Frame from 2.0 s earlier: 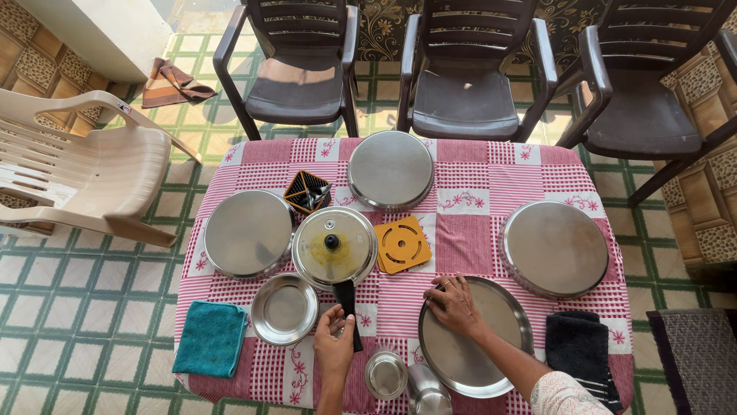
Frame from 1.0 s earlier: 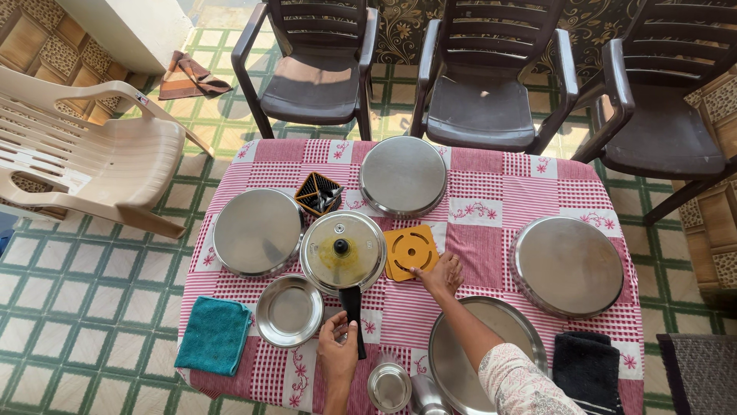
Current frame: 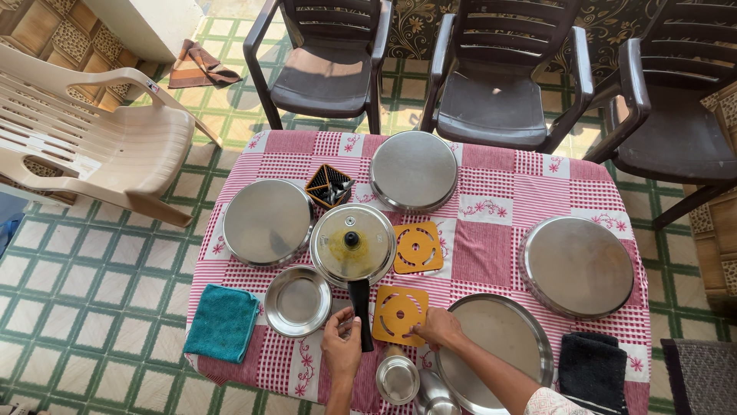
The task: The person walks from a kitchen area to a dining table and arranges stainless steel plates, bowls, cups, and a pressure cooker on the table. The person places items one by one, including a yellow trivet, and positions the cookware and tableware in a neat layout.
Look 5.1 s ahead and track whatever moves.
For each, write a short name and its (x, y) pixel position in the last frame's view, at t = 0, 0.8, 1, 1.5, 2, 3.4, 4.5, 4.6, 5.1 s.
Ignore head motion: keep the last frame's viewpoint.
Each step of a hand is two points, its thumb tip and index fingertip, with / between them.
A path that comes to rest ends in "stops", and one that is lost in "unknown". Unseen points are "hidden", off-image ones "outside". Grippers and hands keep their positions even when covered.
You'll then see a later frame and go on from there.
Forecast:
shallow steel bowl: (297, 301) (301, 302) (304, 302) (276, 303) (421, 251) (451, 236) (438, 233) stops
left hand: (357, 318)/(349, 309) (291, 319)/(284, 326) (290, 317)/(285, 326) (254, 315)/(249, 325) (387, 246)/(380, 248) (430, 242)/(416, 239) (366, 276)/(347, 267) (366, 282)/(329, 272) (387, 296)/(374, 300)
right hand: (411, 327)/(417, 335) (325, 317)/(327, 300) (326, 318)/(322, 291) (308, 299)/(310, 264) (454, 251)/(458, 230) (474, 237)/(477, 221) (451, 284)/(458, 280) (434, 310)/(442, 292) (419, 347)/(418, 301)

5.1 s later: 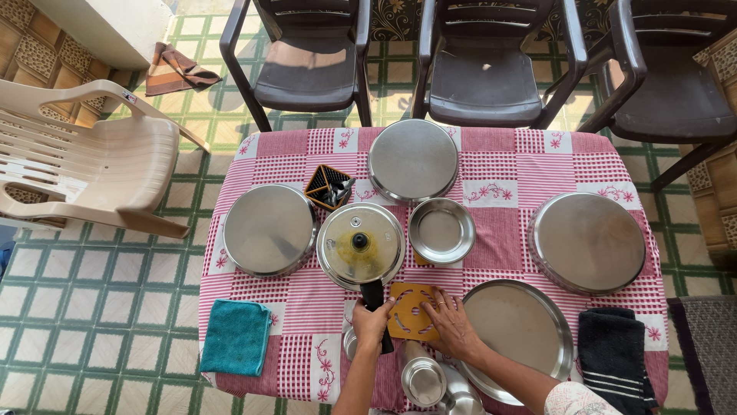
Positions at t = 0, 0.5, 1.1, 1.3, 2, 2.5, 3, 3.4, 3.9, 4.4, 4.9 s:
yellow square trivet: (413, 311) (406, 305) (378, 290) (387, 290) hidden hidden hidden hidden hidden hidden hidden
pressure cooker with black handle: (360, 246) (353, 242) (329, 263) (342, 270) (368, 277) (372, 277) stops
tall steel flask: (461, 397) (461, 397) (461, 397) (461, 397) (461, 397) (461, 397) (461, 397) (461, 397) (450, 402) (545, 242) (587, 148)
tall steel flask: (421, 376) (421, 376) (421, 376) (421, 376) (421, 376) (421, 376) (421, 376) (421, 376) (411, 371) (405, 370) (405, 368)
left hand: (393, 299)/(380, 303) (363, 302)/(352, 296) (325, 330)/(315, 319) (328, 335)/(322, 323) (333, 331)/(332, 311) (342, 329)/(330, 312) (372, 360)/(351, 331) (388, 381)/(381, 336) (412, 390)/(405, 336) (408, 383)/(395, 335) (400, 362)/(394, 334)
right hand: (429, 346)/(423, 300) (418, 337)/(418, 292) (391, 315)/(385, 270) (397, 308)/(400, 266) (414, 309)/(419, 285) (415, 314)/(418, 296) (441, 314)/(442, 303) (469, 342)/(463, 324) outside/(438, 364) (525, 261)/(545, 241) (564, 157)/(597, 145)

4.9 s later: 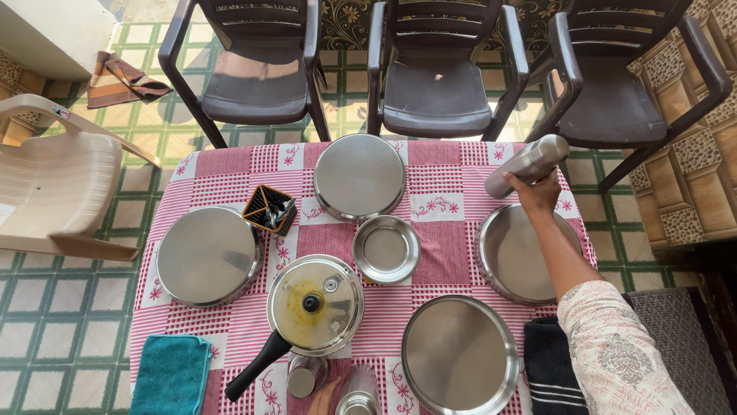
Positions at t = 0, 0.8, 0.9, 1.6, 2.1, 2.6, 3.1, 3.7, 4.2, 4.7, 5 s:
tall steel flask: (358, 395) (363, 399) (364, 398) outside outside (199, 362) (203, 340) (195, 329) stops
large rimmed steel plate: (459, 355) (459, 355) (459, 355) (459, 355) (459, 355) (459, 355) (459, 355) (459, 355) (459, 355) (438, 348) (408, 343)
left hand: (351, 391)/(345, 361) (368, 407)/(348, 365) (375, 412)/(350, 363) outside/(337, 386) outside/(236, 406) (199, 378)/(180, 338) (207, 355)/(195, 320) (198, 378)/(190, 371) (361, 404)/(365, 383) (372, 402)/(372, 382) (375, 404)/(372, 385)
right hand: (505, 176)/(536, 163) (509, 200)/(529, 188) (475, 233)/(475, 223) outside/(338, 398) outside (177, 399)/(173, 339) (187, 370)/(192, 318) (263, 325)/(266, 307) (392, 369)/(403, 352) (401, 388)/(391, 371) (398, 410)/(381, 394)

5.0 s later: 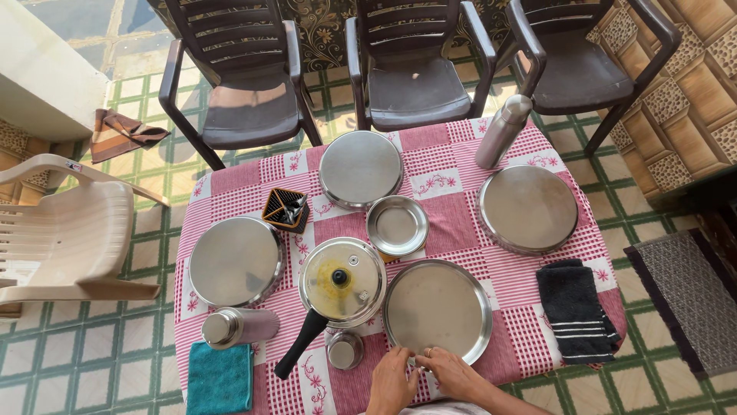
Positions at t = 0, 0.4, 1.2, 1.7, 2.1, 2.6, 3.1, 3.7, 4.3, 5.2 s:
pressure cooker with black handle: (342, 281) (342, 281) (342, 281) (342, 281) (346, 279) (345, 278) (340, 272) (331, 266) (332, 256) (330, 255)
left hand: (418, 372)/(411, 355) (419, 377)/(410, 363) (432, 385)/(418, 364) (365, 342)/(345, 317) (321, 334)/(303, 310) (309, 330)/(301, 329) (304, 328)/(298, 324) (302, 320)/(293, 321) (307, 310)/(298, 312) (305, 312)/(294, 296)
right hand: (439, 377)/(421, 365) (442, 375)/(422, 368) (439, 380)/(422, 369) (411, 319)/(408, 299) (381, 333)/(371, 322) (362, 333)/(355, 322) (361, 327)/(355, 303) (363, 317)/(354, 293) (361, 311)/(358, 284) (362, 313)/(366, 293)

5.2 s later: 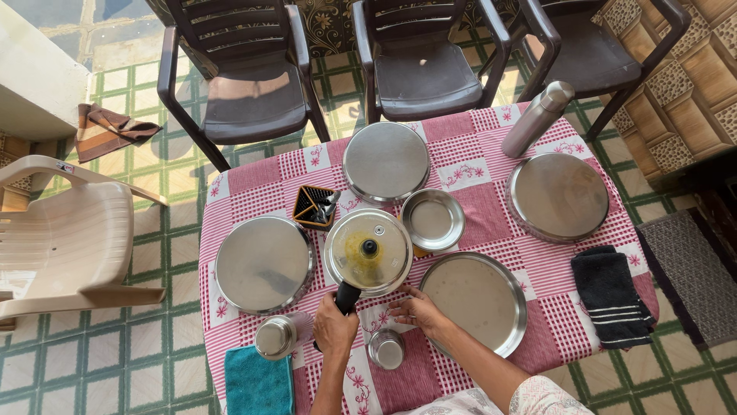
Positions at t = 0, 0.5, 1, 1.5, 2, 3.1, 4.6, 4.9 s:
black and yellow cutlery holder: (314, 207) (314, 207) (319, 206) (323, 202) (340, 196) stops
left hand: (349, 312)/(335, 296) (322, 242)/(311, 225) (304, 202)/(287, 206) (308, 196)/(303, 205) (324, 197)/(328, 204) (454, 268)/(446, 256) (456, 270)/(424, 251) (436, 279)/(420, 260)
right hand: (402, 309)/(400, 288) (439, 247)/(439, 237) (355, 176)/(357, 192) (342, 164)/(337, 189) (362, 164)/(354, 183) (478, 224)/(476, 219) (463, 244)/(461, 241) (470, 253)/(468, 245)

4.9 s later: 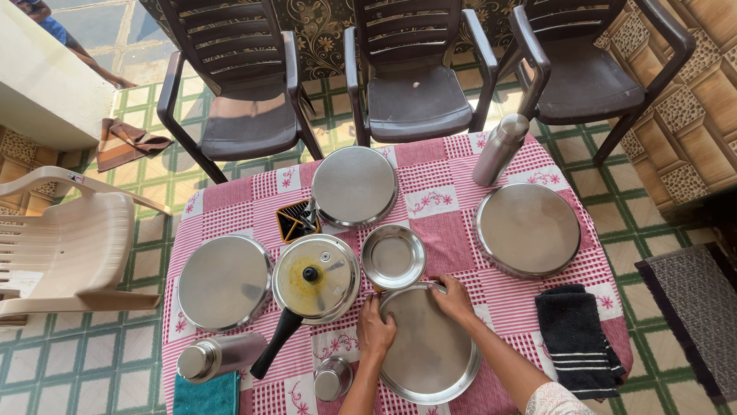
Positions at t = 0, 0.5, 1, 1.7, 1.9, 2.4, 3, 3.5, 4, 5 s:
large rimmed steel plate: (425, 342) (416, 355) (407, 364) (415, 359) stops
steel cup: (333, 378) (333, 378) (333, 378) (333, 378) (321, 381) (321, 383) (342, 378) (399, 352) (477, 316) (496, 271)
left hand: (390, 312)/(376, 291) (364, 344)/(360, 324) (358, 360)/(352, 335) (329, 398)/(313, 368) (331, 402)/(318, 368) (329, 395)/(304, 365) (327, 407)/(311, 378) (366, 354)/(369, 342) (451, 308)/(453, 302) (481, 285)/(477, 266)
right hand: (431, 286)/(432, 277) (460, 328)/(456, 314) (441, 343)/(440, 318) outside/(366, 394) (372, 413)/(369, 395) (323, 410)/(327, 367) (335, 400)/(352, 363) (409, 360)/(415, 347) (480, 315)/(493, 310) (493, 288)/(516, 257)

